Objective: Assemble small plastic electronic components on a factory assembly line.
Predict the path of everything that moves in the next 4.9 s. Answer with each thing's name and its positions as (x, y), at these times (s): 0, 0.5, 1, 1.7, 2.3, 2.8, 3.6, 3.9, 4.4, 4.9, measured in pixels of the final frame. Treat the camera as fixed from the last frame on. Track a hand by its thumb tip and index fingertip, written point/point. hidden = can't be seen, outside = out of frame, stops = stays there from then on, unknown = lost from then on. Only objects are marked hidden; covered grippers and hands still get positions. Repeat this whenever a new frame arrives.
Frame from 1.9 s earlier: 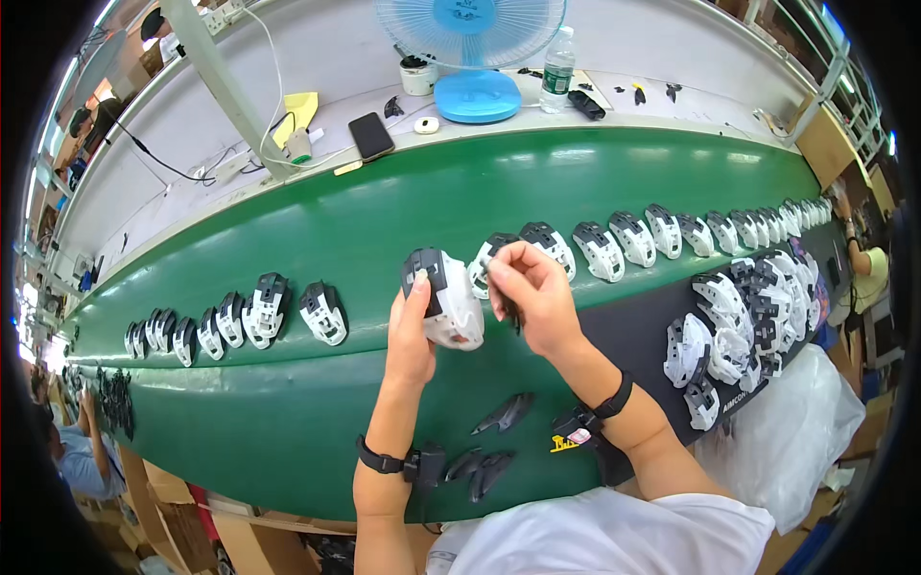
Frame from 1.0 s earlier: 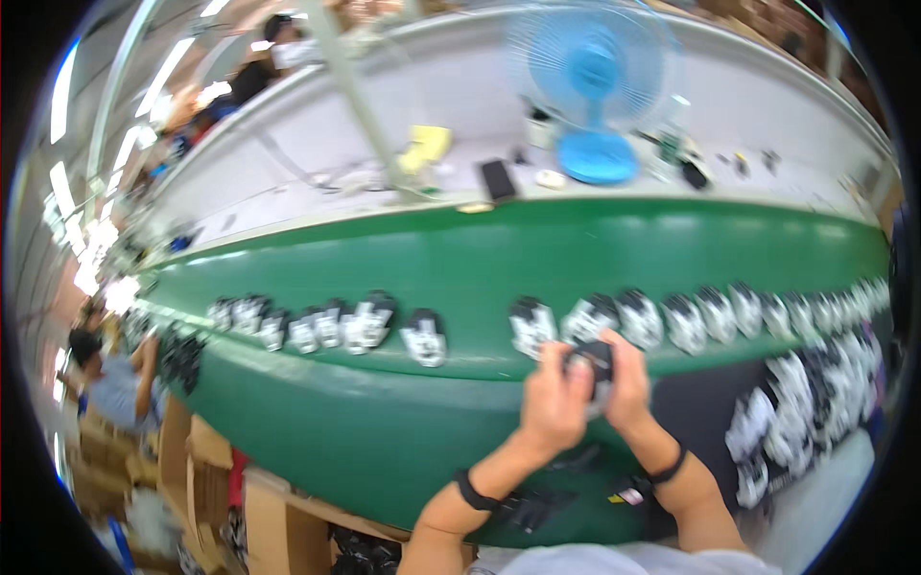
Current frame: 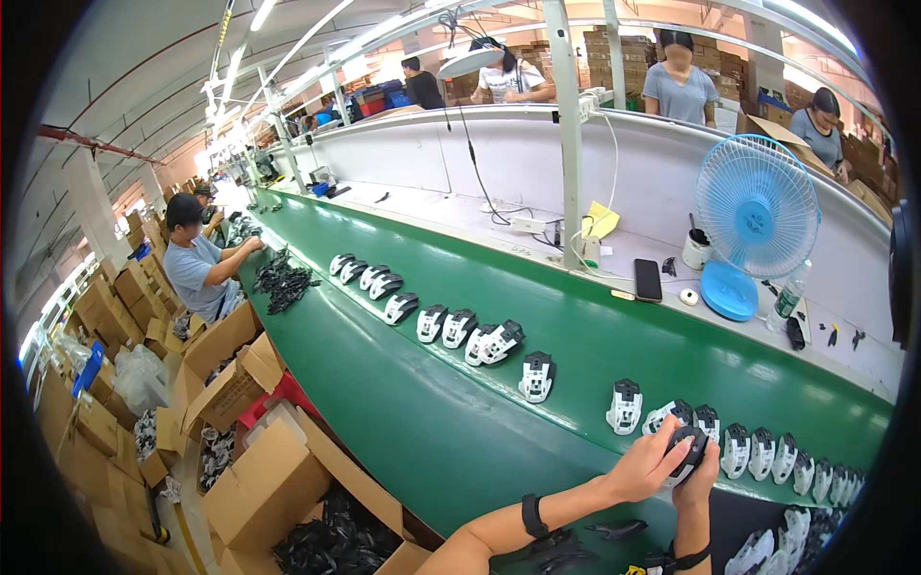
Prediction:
white and black mouse shell: (684, 453) (691, 461) (683, 448) (677, 438) (628, 412) (582, 387) (560, 386) stops
white and black mouse shell: (625, 407) (625, 407) (625, 407) (625, 407) (625, 407) (625, 407) (612, 384) (603, 391) (659, 411) (688, 446)
black plastic side panel: (691, 448) (694, 446) (697, 444) (692, 428) (630, 405) (578, 384) (542, 380) (542, 380) hidden hidden
black plastic side panel: (619, 529) (619, 529) (619, 529) (619, 529) (619, 529) (619, 529) (643, 504) (633, 495) (717, 441) (743, 442)
left hand: (685, 444)/(681, 433) (695, 453)/(690, 439) (671, 424)/(678, 428) (663, 407)/(674, 406) (605, 362)/(595, 363) (557, 357)/(554, 360) (613, 394)/(596, 367) (601, 401)/(582, 372) (650, 395)/(655, 386) (676, 451)/(681, 421)
right hand: (714, 434)/(690, 440) (715, 428)/(701, 443) (713, 428)/(701, 428) (706, 426)/(695, 417) (642, 478)/(644, 467) (625, 537)/(623, 513) (631, 532)/(638, 502) (632, 511)/(633, 491) (693, 455)/(707, 418) (721, 443)/(725, 423)

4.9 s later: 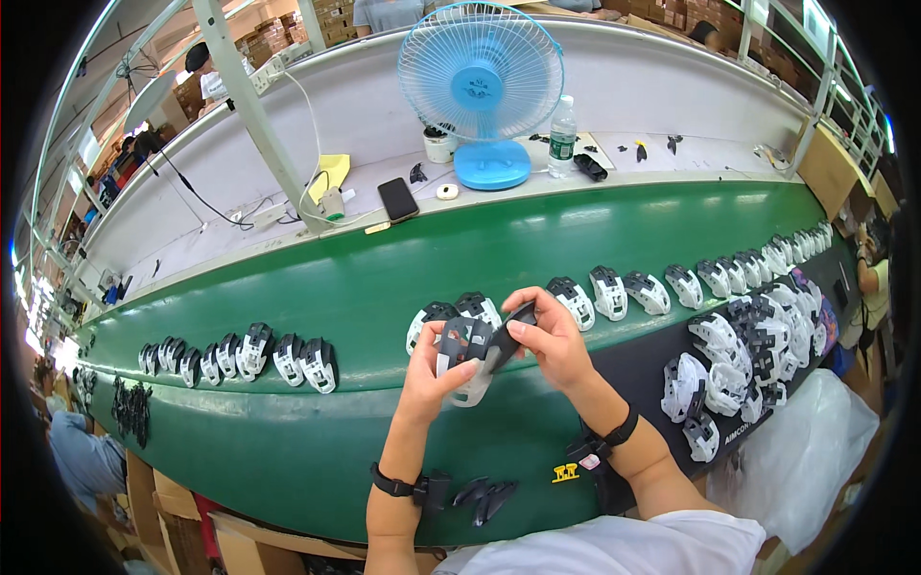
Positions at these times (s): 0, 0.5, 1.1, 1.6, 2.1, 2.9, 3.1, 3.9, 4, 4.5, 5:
white and black mouse shell: (465, 358) (483, 366) (493, 365) (496, 365) (498, 364) (354, 359) stops
white and black mouse shell: (427, 323) (427, 323) (427, 323) (427, 323) (427, 323) (427, 323) (424, 330) (562, 358) (571, 357) (598, 353) (624, 365)
black plastic side panel: (509, 333) (505, 362) (510, 356) (516, 359) (518, 356) hidden hidden hidden hidden hidden hidden
black plastic side panel: (471, 492) hidden hidden hidden hidden hidden (474, 494) (553, 342) (555, 344) (542, 352) (548, 359)
left hand: (471, 362)/(459, 328) (452, 350)/(461, 327) (474, 360)/(470, 349) (466, 341)/(481, 342) (458, 346)/(474, 340) (409, 318)/(378, 300) (436, 332)/(395, 311) (497, 344)/(493, 321) (514, 353)/(506, 327) (507, 354)/(507, 348) (514, 365)/(516, 350)
right hand: (514, 331)/(507, 306) (507, 324)/(488, 326) (520, 320)/(496, 351) (513, 321)/(482, 335) (521, 325)/(487, 341) (479, 496)/(462, 478) (483, 494)/(472, 475) (546, 305)/(538, 309) (548, 310)/(539, 311) (549, 327)/(531, 343) (551, 333)/(533, 354)

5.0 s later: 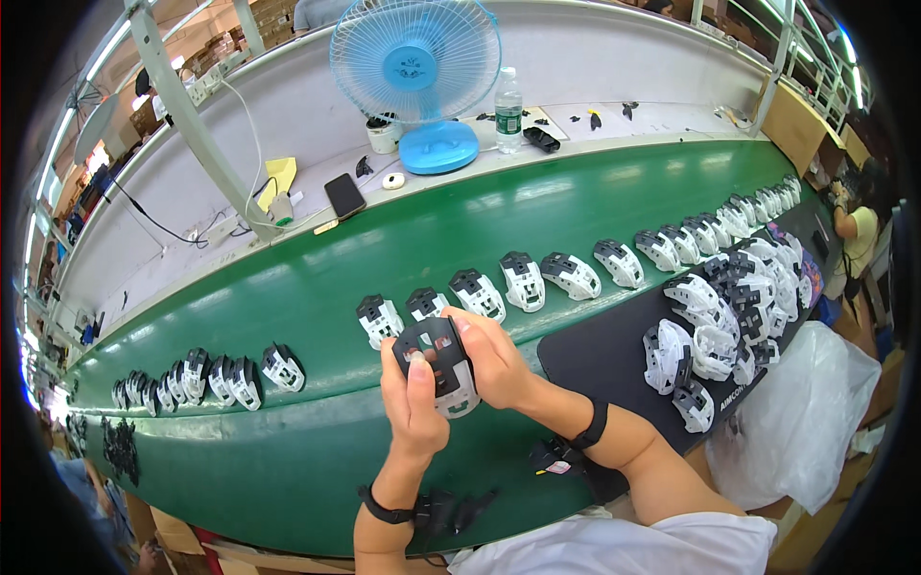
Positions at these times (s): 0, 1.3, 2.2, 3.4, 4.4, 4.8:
white and black mouse shell: (437, 367) (397, 352) (419, 360) (320, 344) stops
white and black mouse shell: (380, 319) (380, 319) (380, 319) (380, 319) (366, 304) (516, 304)
black plastic side panel: (460, 349) (415, 334) (447, 333) (326, 333) hidden hidden
black plastic side panel: (473, 510) (473, 510) (473, 510) (473, 510) (491, 379) (553, 311)
left hand: (415, 360)/(424, 342) (355, 328)/(388, 316) (414, 355)/(402, 354) (286, 325)/(303, 333) (340, 300)/(335, 297) (485, 317)/(481, 282)
right hand: (461, 319)/(446, 345) (436, 386)/(407, 342) (464, 378)/(431, 363) (512, 468)/(479, 451) (499, 389)/(511, 374) (529, 274)/(517, 267)

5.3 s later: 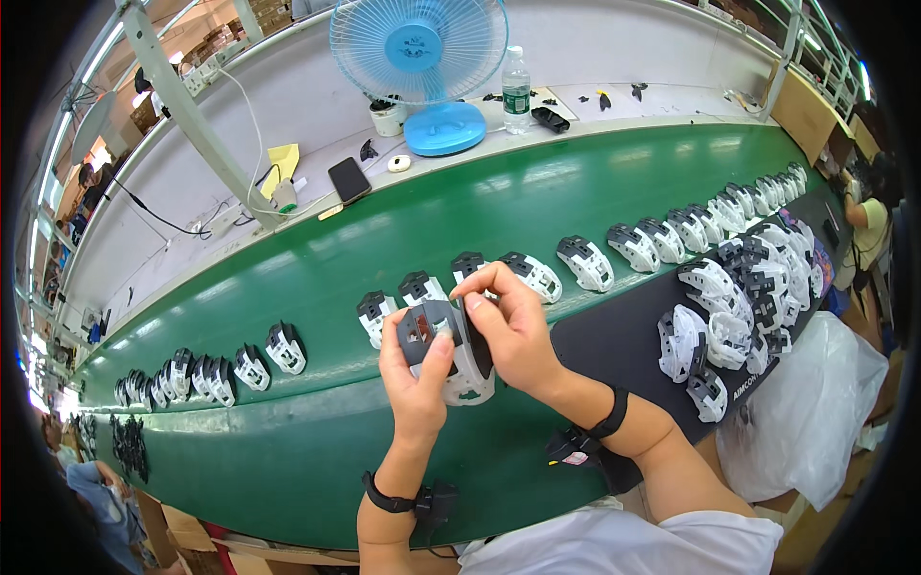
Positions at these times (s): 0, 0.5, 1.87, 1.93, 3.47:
white and black mouse shell: (446, 351) (451, 360) (440, 340) (437, 341) (334, 337)
black plastic side panel: (476, 338) (472, 342) (462, 313) (460, 314) hidden
left hand: (444, 336)/(426, 316) (444, 346)/(429, 328) (400, 303)/(417, 295) (398, 301)/(418, 292) (310, 325)/(290, 336)
right hand: (471, 296)/(462, 295) (471, 311)/(459, 336) (458, 351)/(430, 304) (463, 357)/(428, 307) unknown

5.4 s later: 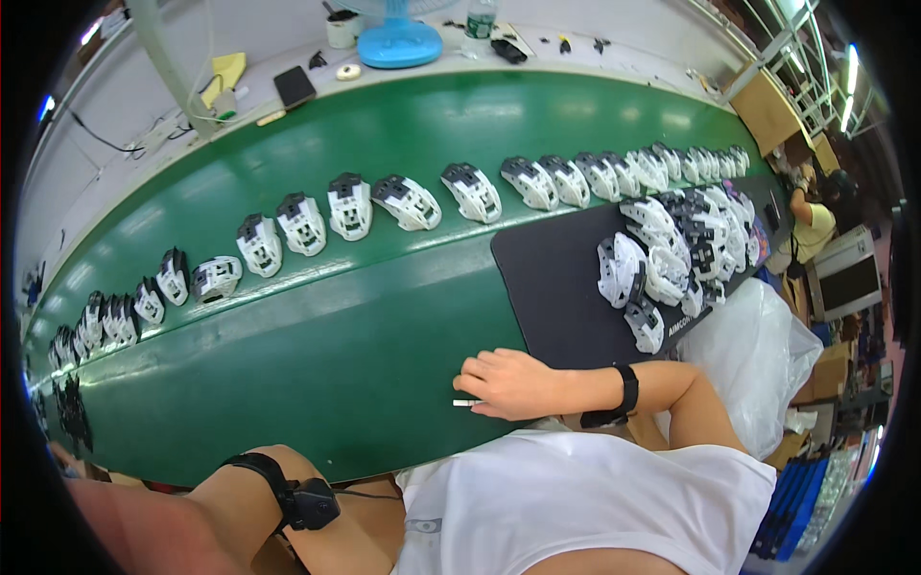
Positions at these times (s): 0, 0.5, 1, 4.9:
small white stick: (466, 402) (477, 404) (583, 287) hidden
right hand: (477, 407)/(468, 387) (485, 412)/(480, 398) (576, 301)/(565, 275) unknown

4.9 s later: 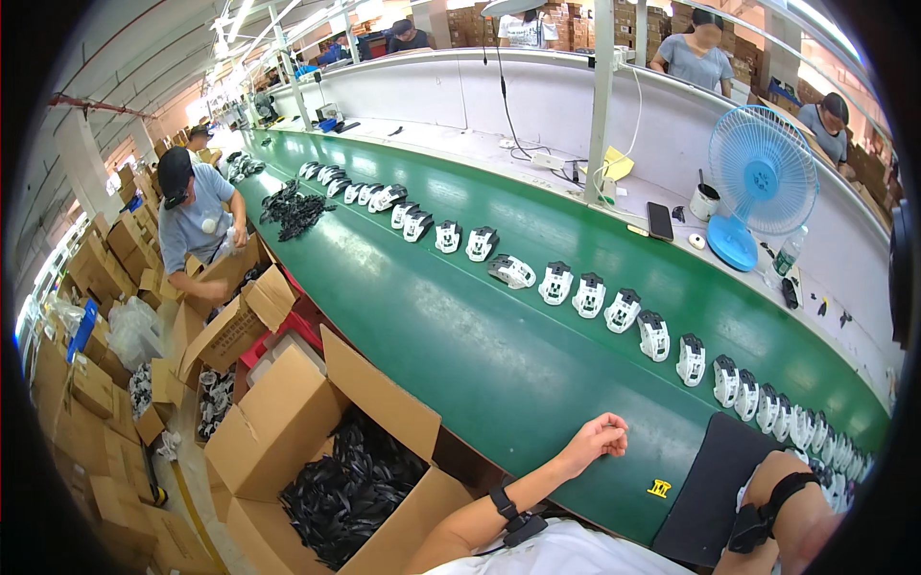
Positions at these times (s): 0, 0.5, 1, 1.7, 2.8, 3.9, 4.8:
bunch of black plastic side panels: hidden hidden hidden (376, 496) (310, 408) (642, 450) (631, 450)
black plastic side panel: hidden hidden hidden hidden hidden (676, 424) (668, 401)
left hand: (619, 429)/(624, 428) (605, 431)/(608, 431) (415, 444)/(420, 445) (419, 512)/(385, 483) (331, 413)/(306, 385) (659, 442)/(662, 403) (531, 266)/(502, 263)

